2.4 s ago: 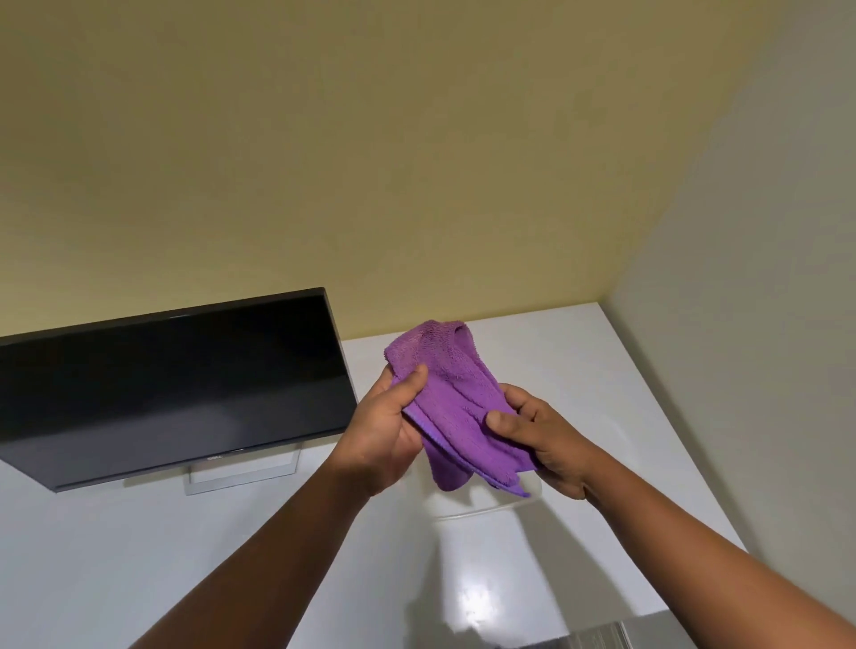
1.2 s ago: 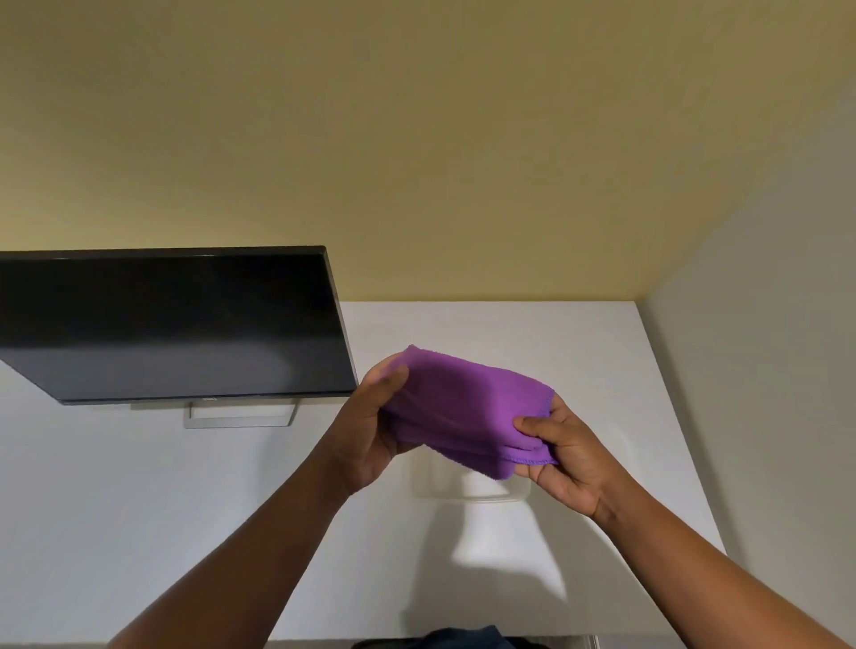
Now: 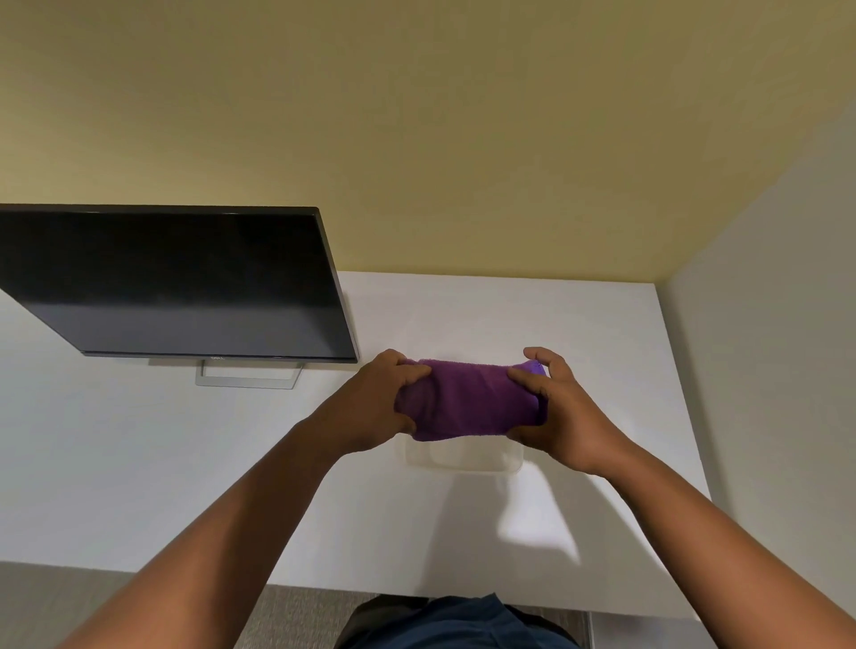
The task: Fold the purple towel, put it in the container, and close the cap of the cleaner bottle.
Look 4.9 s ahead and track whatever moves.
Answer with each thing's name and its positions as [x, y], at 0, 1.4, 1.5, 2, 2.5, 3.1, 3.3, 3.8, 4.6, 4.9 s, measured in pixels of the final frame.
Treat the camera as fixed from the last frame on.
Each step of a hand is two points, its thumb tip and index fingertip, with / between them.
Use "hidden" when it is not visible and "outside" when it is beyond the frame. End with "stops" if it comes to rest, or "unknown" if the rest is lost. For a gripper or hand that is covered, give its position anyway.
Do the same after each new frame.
purple towel: [468, 399] [467, 429] [464, 436] [458, 442] [460, 440] [459, 446] [459, 449] stops
left hand: [418, 422]/[430, 367] [434, 437]/[445, 414] [429, 438]/[440, 419] [429, 443]/[438, 425] [434, 489]/[453, 427] [424, 481]/[456, 428] [425, 480]/[458, 432] [430, 488]/[441, 453] [433, 480]/[431, 463] [432, 488]/[432, 468]
right hand: [509, 434]/[497, 385] [499, 446]/[497, 432] [504, 450]/[494, 435] [493, 442]/[481, 428] [474, 495]/[470, 430] [480, 478]/[470, 435] [479, 482]/[467, 439] [472, 487]/[462, 440] [480, 475]/[473, 453] [478, 479]/[473, 458]

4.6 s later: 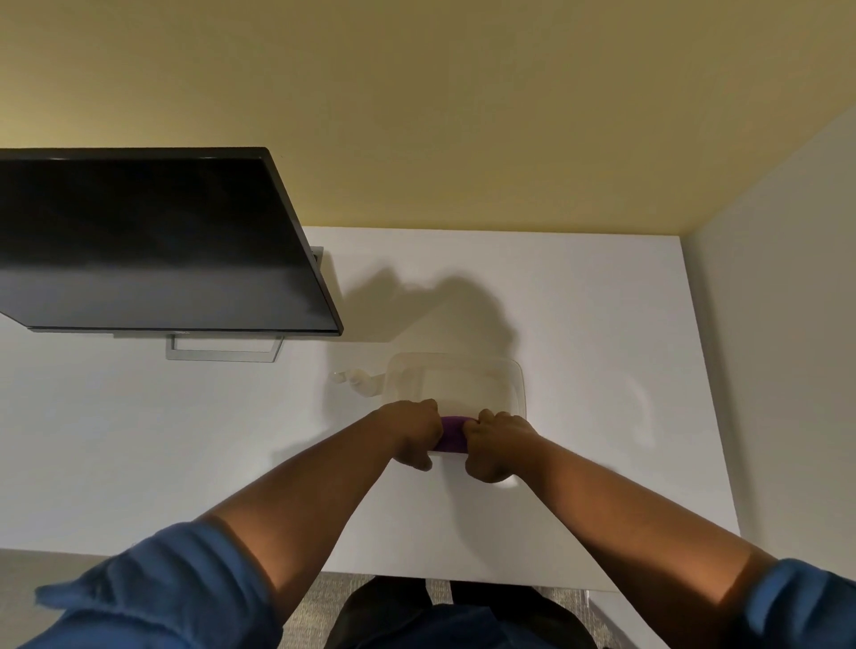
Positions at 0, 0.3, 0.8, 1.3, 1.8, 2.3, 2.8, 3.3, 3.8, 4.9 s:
white spray bottle: [366, 383] [366, 383] [366, 383] [366, 383] [366, 383] [366, 382] [370, 385] [369, 372] [410, 372] [471, 388]
small clear bottle cap: [341, 376] [341, 376] [341, 376] [341, 376] [341, 376] [339, 376] [339, 382] [336, 342] [350, 274] [359, 211]
left hand: [427, 462]/[425, 442] [426, 471]/[427, 448] [426, 470]/[435, 434] [304, 429]/[316, 422] [302, 406]/[309, 379] [327, 389]/[330, 365] [327, 386]/[323, 392] [308, 362]/[316, 353] [313, 326]/[351, 240] unknown
right hand: [479, 456]/[471, 431] [477, 462]/[471, 437] [448, 472]/[449, 432] [392, 414]/[396, 390] [340, 408]/[352, 373] [337, 393]/[346, 378] [343, 387]/[346, 385] [331, 366]/[337, 373] [334, 376]/[325, 301] unknown

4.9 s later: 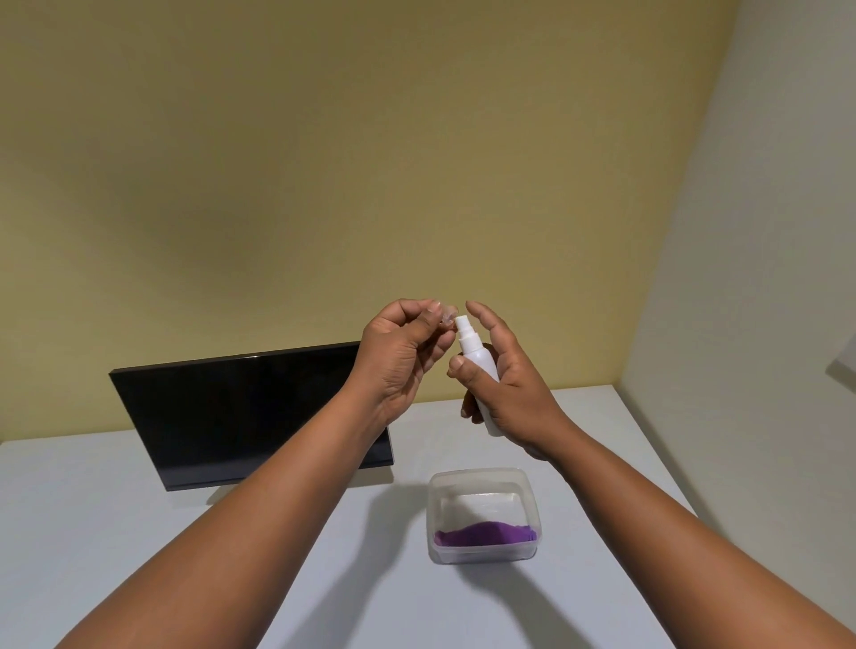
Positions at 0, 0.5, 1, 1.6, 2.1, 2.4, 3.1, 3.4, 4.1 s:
white spray bottle: [481, 375] [489, 390] [491, 395] [491, 393] [478, 399] [473, 416] [484, 450] [488, 477] [480, 495]
small clear bottle cap: [448, 317] [472, 336] [477, 347] [478, 348] [470, 351] [465, 371] [478, 417] [485, 454] [481, 471]
left hand: [441, 309]/[439, 310] [472, 337]/[465, 331] [474, 345]/[458, 340] [476, 346]/[461, 342] [475, 359]/[470, 344] [470, 376]/[461, 368] [468, 446]/[475, 427] [481, 473]/[481, 457] [482, 481]/[478, 471]
right hand: [452, 359]/[466, 302] [458, 384]/[465, 311] [462, 390]/[463, 331] [467, 392]/[463, 335] [470, 387]/[467, 371] [461, 398]/[458, 380] [475, 433]/[471, 421] [483, 460]/[480, 454] [479, 473]/[475, 469]

